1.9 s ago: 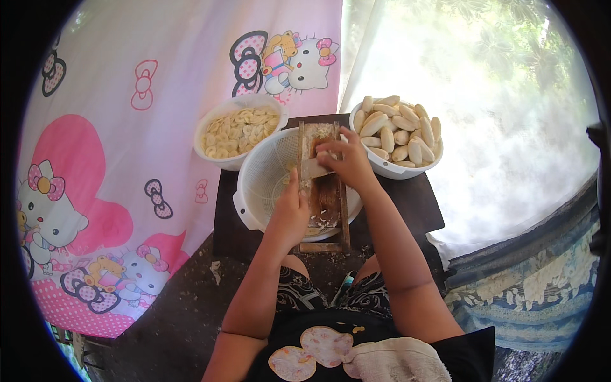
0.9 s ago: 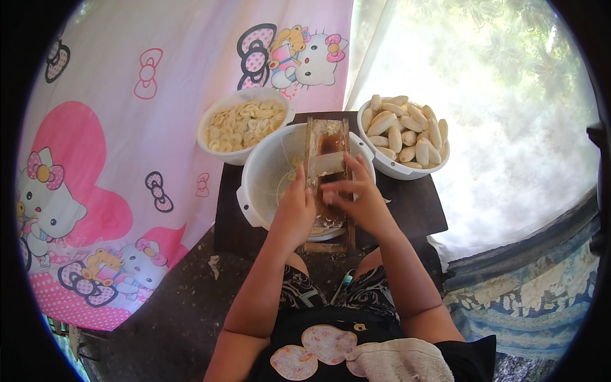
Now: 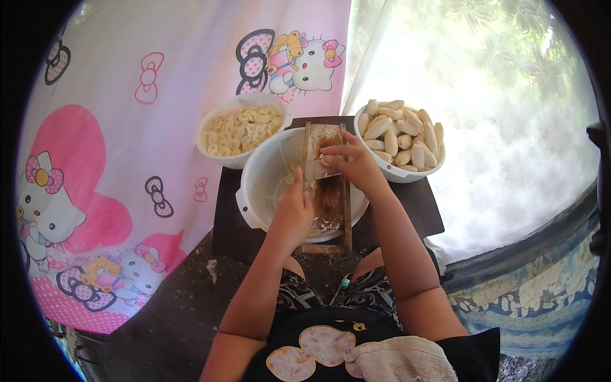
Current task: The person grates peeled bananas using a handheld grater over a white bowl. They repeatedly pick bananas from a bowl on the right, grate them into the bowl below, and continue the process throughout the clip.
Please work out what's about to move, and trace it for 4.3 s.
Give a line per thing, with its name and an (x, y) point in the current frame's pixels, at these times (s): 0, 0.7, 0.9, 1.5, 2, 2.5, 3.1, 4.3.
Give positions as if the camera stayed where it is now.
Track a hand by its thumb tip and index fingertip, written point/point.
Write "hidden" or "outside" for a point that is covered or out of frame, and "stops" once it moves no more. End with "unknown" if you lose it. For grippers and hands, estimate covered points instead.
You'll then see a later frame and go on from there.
small peeled banana stub: (325, 160) (329, 171) (327, 192) hidden hidden (381, 204) (381, 204) hidden
peeled banana: (417, 157) (417, 157) (417, 157) (417, 157) (417, 157) (417, 157) (417, 137) (339, 193)
right hand: (324, 162)/(324, 151) (327, 175)/(328, 166) (326, 192)/(329, 184) (320, 216)/(312, 207) (374, 203)/(364, 192) (410, 176)/(412, 172) (412, 141)/(418, 133) (331, 204)/(335, 169)

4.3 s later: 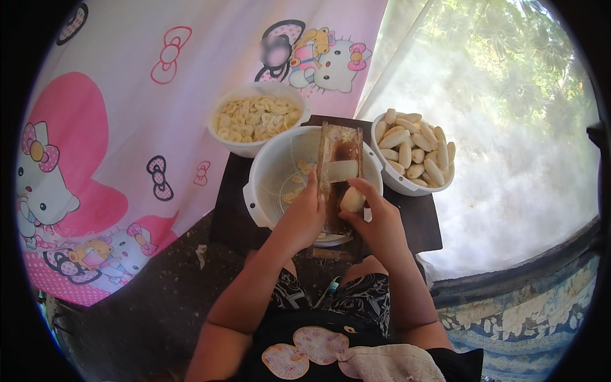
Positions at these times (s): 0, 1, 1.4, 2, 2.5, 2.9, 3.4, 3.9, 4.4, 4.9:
wooden grater with metal blade: (339, 189) (338, 193) (338, 193) (336, 193) (335, 193) (326, 192) (327, 194) (337, 193) stops
peeled banana: (352, 200) (345, 194) (346, 203) (343, 168) (342, 163) (337, 141) (336, 150) (345, 152) (347, 155) (347, 144)
left hand: (319, 196)/(308, 171) (319, 198)/(307, 171) (317, 196)/(307, 166) (316, 197)/(309, 169) (315, 196)/(307, 168) (309, 197)/(302, 171) (307, 198)/(299, 170) (317, 198)/(308, 171) stops
right hand: (343, 210)/(352, 175) (340, 203)/(348, 169) (342, 212)/(349, 178) (336, 184)/(346, 152) (336, 175)/(346, 142) (329, 153)/(341, 122) (330, 162)/(335, 134) (342, 158)/(351, 137) (346, 154)/(353, 138) (340, 148)/(351, 133)

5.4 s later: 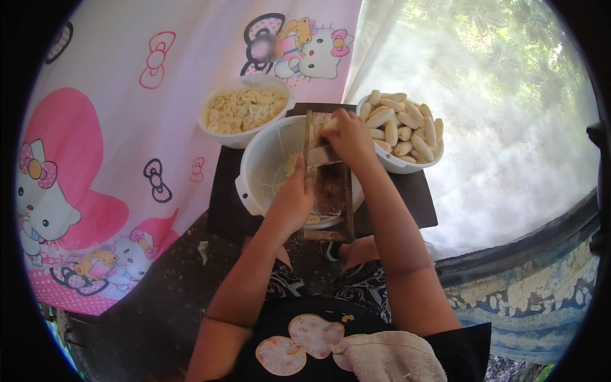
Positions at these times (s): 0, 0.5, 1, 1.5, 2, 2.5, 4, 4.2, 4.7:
peeled banana: (330, 127) (332, 132) (337, 186) (336, 190) (335, 198) (332, 197) (332, 200) (326, 125) (326, 128)
right hand: (327, 131)/(335, 116) (327, 140)/(337, 119) (339, 194)/(338, 174) (340, 192)/(339, 174) (337, 205)/(336, 187) (334, 202)/(333, 186) (334, 186)/(330, 168) (328, 134)/(329, 120) (328, 134)/(330, 122)

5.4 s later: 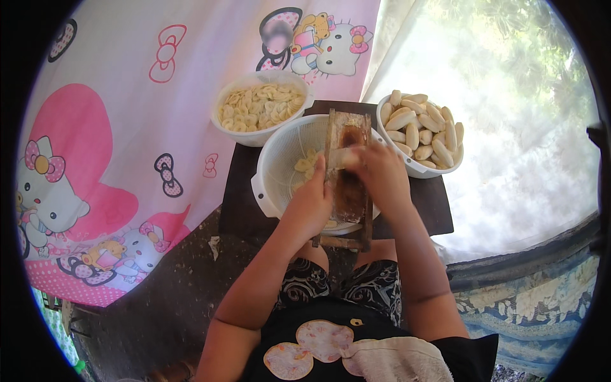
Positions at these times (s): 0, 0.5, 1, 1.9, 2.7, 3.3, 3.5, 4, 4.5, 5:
peeled banana: (348, 159) (348, 156) (352, 168) (351, 131) (347, 199) (348, 155) (351, 147) (351, 152) (348, 163) (350, 152)
right hand: (356, 168)/(354, 152) (354, 164)/(351, 148) (358, 177)/(357, 162) (352, 134)/(354, 127) (352, 197)/(354, 187) (349, 160)/(352, 149) (350, 150)/(352, 140) (350, 155)/(352, 144) (348, 167)/(352, 155) (348, 157)/(350, 146)

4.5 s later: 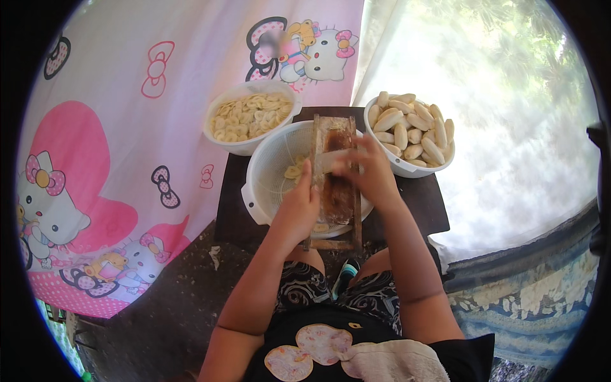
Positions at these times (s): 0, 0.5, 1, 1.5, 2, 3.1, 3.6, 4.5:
peeled banana: (337, 167) (338, 157) (336, 148) (337, 153) (337, 188) (341, 168) (334, 129) (402, 196)
right hand: (337, 171)/(340, 159) (336, 162)/(339, 150) (334, 153)/(337, 141) (334, 157)/(338, 146) (339, 190)/(340, 181) (339, 174)/(342, 166) (335, 127)/(336, 110) (402, 191)/(399, 189)

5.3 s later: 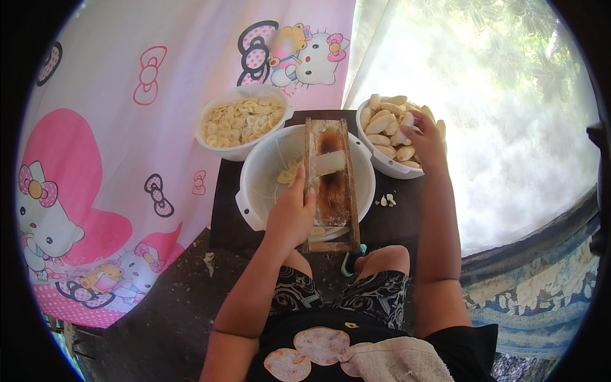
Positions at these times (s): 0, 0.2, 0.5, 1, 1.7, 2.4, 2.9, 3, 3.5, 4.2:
peeled banana: (407, 122) (384, 133) (347, 188) (343, 200) (336, 134) (340, 190) (338, 197) (337, 185) (334, 171) (335, 145)
right hand: (401, 126)/(404, 111) (392, 132)/(388, 115) (348, 198)/(349, 168) (344, 202)/(344, 176) (336, 143)/(334, 122) (339, 197)/(337, 170) (344, 204)/(337, 174) (344, 192)/(339, 163) (337, 185)/(335, 158) (336, 154)/(336, 129)

